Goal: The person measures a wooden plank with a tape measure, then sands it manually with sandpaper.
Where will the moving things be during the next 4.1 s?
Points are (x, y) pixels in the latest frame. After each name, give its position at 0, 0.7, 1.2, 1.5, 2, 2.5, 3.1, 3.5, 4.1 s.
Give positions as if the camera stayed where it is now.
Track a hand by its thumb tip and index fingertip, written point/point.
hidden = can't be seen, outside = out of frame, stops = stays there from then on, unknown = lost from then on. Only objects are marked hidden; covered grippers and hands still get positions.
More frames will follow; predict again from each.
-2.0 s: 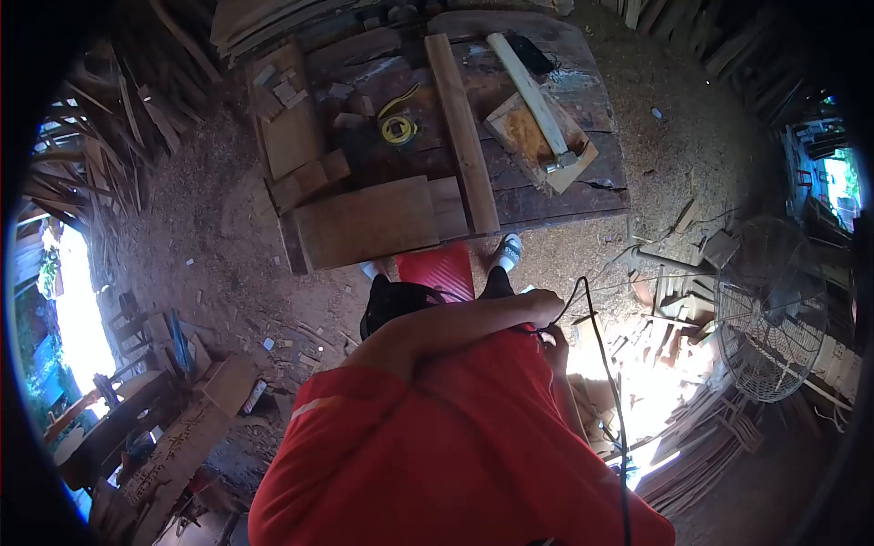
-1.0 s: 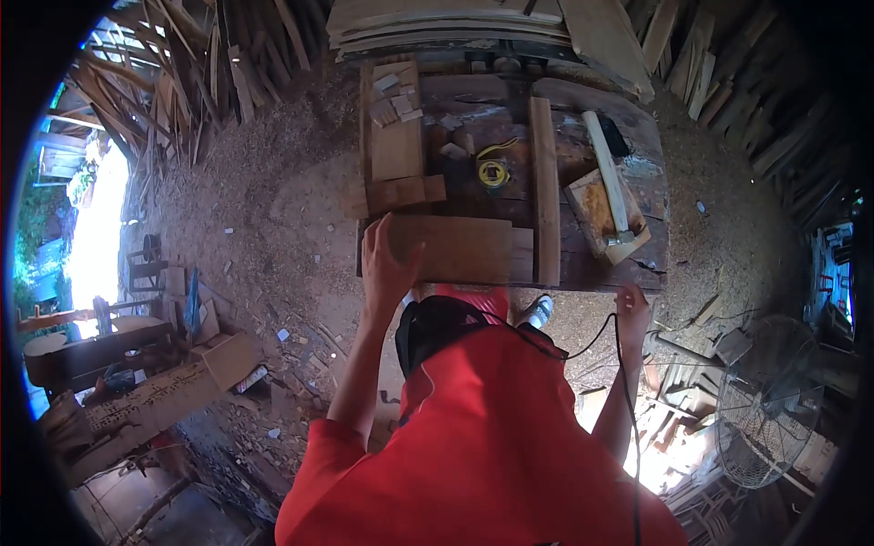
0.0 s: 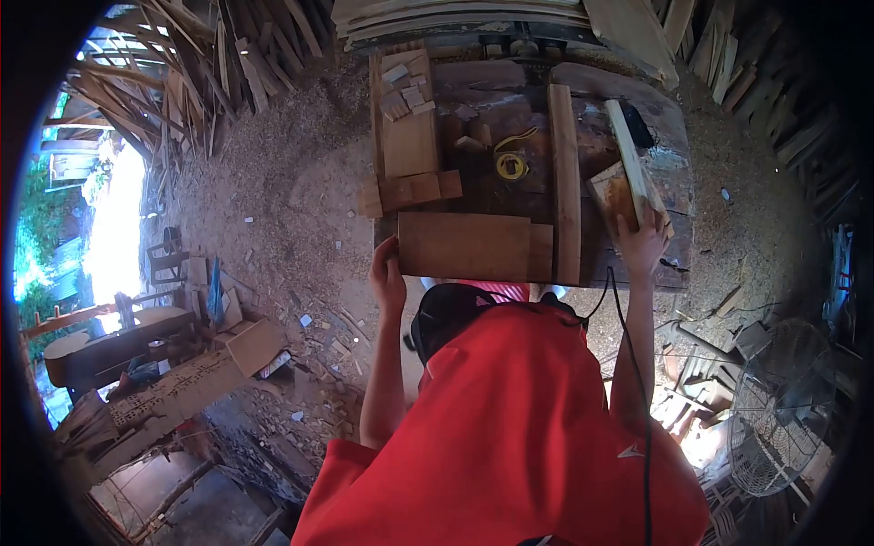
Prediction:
claw hammer with wooden handle: (631, 164) (646, 165) (686, 202) (623, 258) (589, 262) (621, 257) (647, 288) (657, 282) (580, 244)
left hand: (391, 256)/(392, 237) (370, 246)/(384, 236) (536, 232)/(551, 227) (537, 233)/(539, 237) (577, 277)/(565, 248) (497, 188)/(492, 183) (501, 198)/(493, 188) (495, 200)/(491, 193) (408, 259)/(409, 261)
right hand: (623, 216)/(647, 199) (637, 196)/(656, 198) (629, 214)/(622, 191) (595, 301)/(591, 260) (590, 290)/(594, 263) (610, 276)/(615, 276) (633, 285)/(630, 294) (639, 282)/(638, 285) (567, 250)/(561, 233)

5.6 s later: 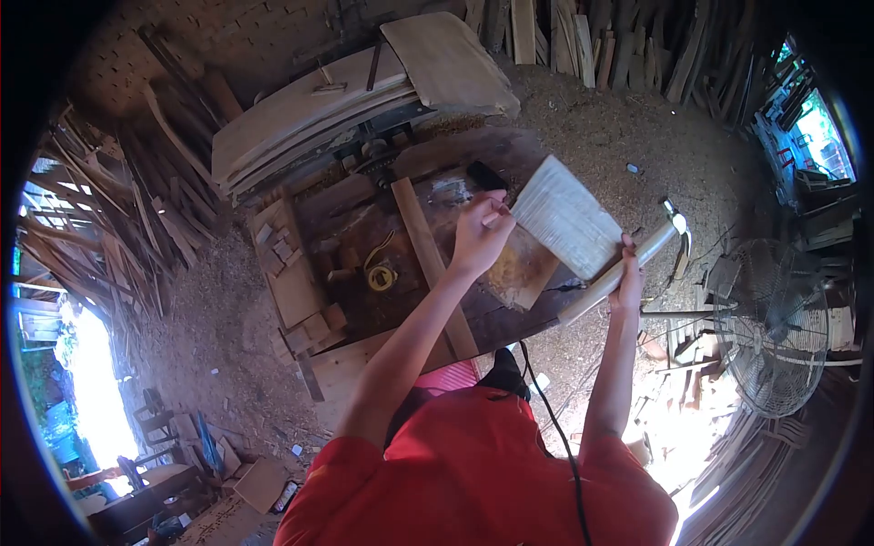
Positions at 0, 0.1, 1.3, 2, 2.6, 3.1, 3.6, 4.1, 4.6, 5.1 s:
claw hammer with wooden handle: (628, 262) (626, 262) (582, 219) (581, 244) (458, 321) (445, 326) (442, 351) stops
short wide wooden board: (567, 218) (576, 211) (538, 180) stops
left hand: (505, 219)/(505, 214) (504, 225)/(504, 218) (378, 352)/(377, 354) (392, 349)/(389, 345) (399, 346)/(392, 334) (396, 347)/(387, 330) (397, 348)/(378, 323) (399, 348)/(379, 323) (402, 363)/(374, 330) (403, 365)/(373, 331)
right hand: (623, 248)/(621, 236) (628, 242)/(625, 231) (566, 210)/(564, 206) (568, 244)/(569, 245) (456, 335)/(463, 318) (441, 343)/(450, 328) (440, 364)/(445, 346) stops

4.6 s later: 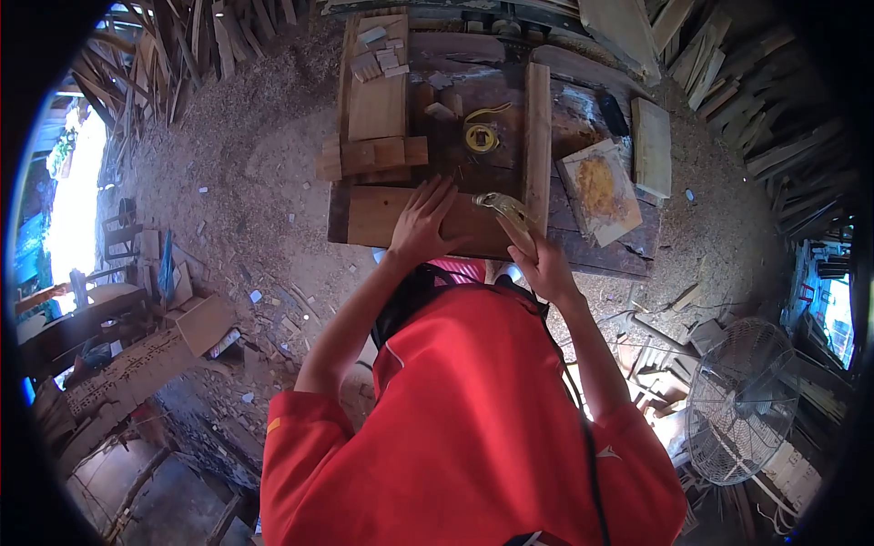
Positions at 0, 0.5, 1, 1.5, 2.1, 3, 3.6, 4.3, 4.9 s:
claw hammer with wooden handle: (520, 236) (518, 238) (517, 236) (523, 234) (518, 238) (533, 215) (509, 195) (501, 192) (497, 191)
left hand: (467, 234)/(458, 184) (466, 237)/(455, 185) (465, 237)/(455, 184) (466, 233)/(455, 182) (466, 235)/(456, 184) (476, 218)/(461, 189) (476, 205)/(466, 191) (479, 211)/(476, 208) (468, 198)/(469, 196)
right hand: (511, 249)/(518, 236) (512, 250)/(521, 236) (515, 248)/(522, 235) (513, 246)/(520, 234) (511, 250)/(518, 236) (517, 213)/(521, 224) (497, 201)/(502, 213) (491, 204)/(502, 210) (489, 206)/(502, 208)

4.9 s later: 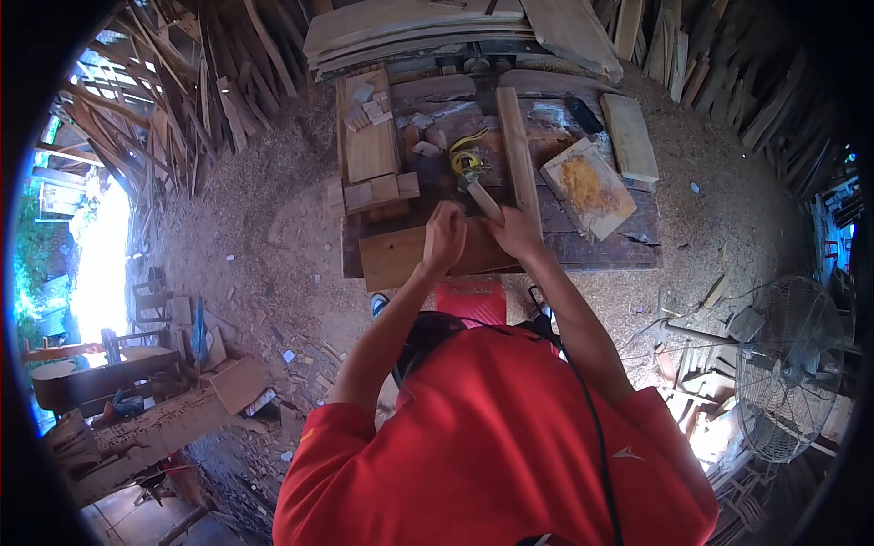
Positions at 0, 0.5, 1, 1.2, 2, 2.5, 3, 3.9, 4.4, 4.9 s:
claw hammer with wooden handle: (489, 207) (489, 207) (491, 207) (491, 207) (490, 207) (488, 208) (486, 205) (483, 205) (484, 206) (503, 222)
left hand: (460, 215)/(461, 213) (449, 240)/(449, 234) (463, 238)/(464, 231) (462, 239)/(466, 231) (472, 237)/(473, 232) (437, 235)/(436, 231) (454, 234)/(456, 228) (467, 235)/(472, 226) (471, 234)/(475, 225) (470, 233)/(467, 217)
right hand: (483, 222)/(497, 223) (482, 221)/(495, 225) (484, 220)/(495, 222) (484, 220)/(495, 222) (482, 220)/(494, 226) (481, 220)/(496, 223) (476, 217)/(491, 222) (475, 217)/(493, 217) (478, 218)/(493, 219) (497, 237)/(508, 229)

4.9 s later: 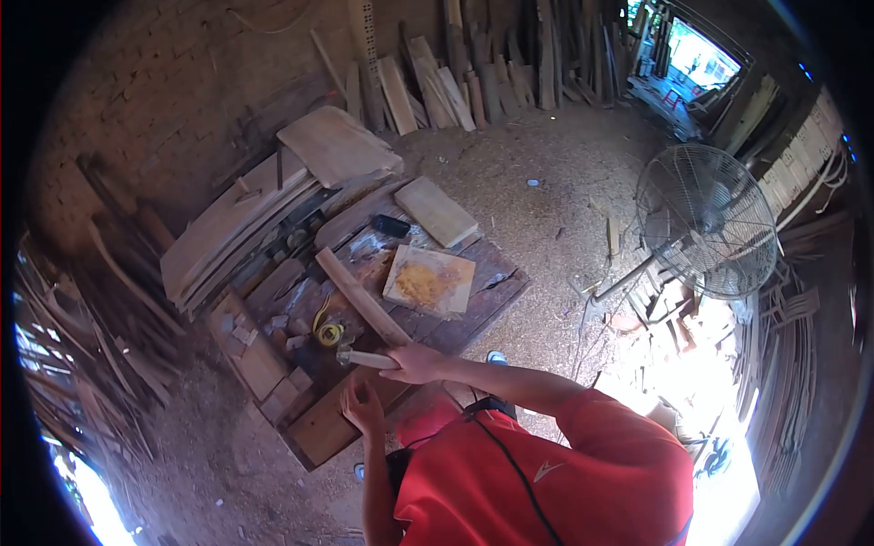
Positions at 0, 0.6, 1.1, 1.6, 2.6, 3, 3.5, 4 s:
claw hammer with wooden handle: (378, 362) (391, 377) (398, 378) (396, 375) (400, 378) (399, 384) (388, 376) (394, 375)
left hand: (365, 384)/(354, 374) (368, 385)/(344, 372) (367, 385)/(343, 372) (367, 385)/(344, 372) (396, 400)/(339, 385) (394, 400)/(340, 385) (393, 403)/(350, 380) (394, 401)/(355, 377)
right hand: (381, 376)/(388, 362) (397, 390)/(406, 377) (401, 390)/(406, 376) (401, 387)/(408, 374) (401, 389)/(410, 380) (400, 395)/(407, 382) (392, 389)/(393, 372) (398, 387)/(400, 371)

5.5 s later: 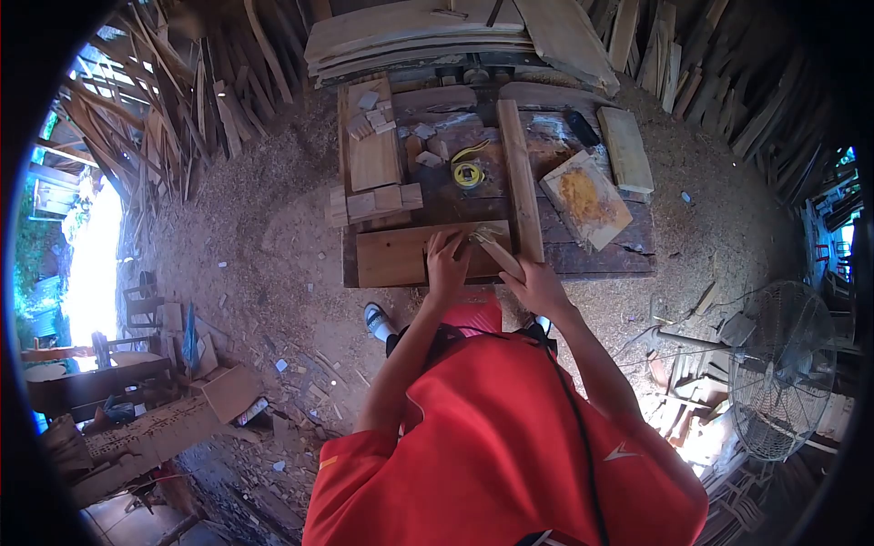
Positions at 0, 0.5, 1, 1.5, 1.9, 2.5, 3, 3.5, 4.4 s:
left hand: (473, 248)/(464, 233) (484, 279)/(455, 227) stops

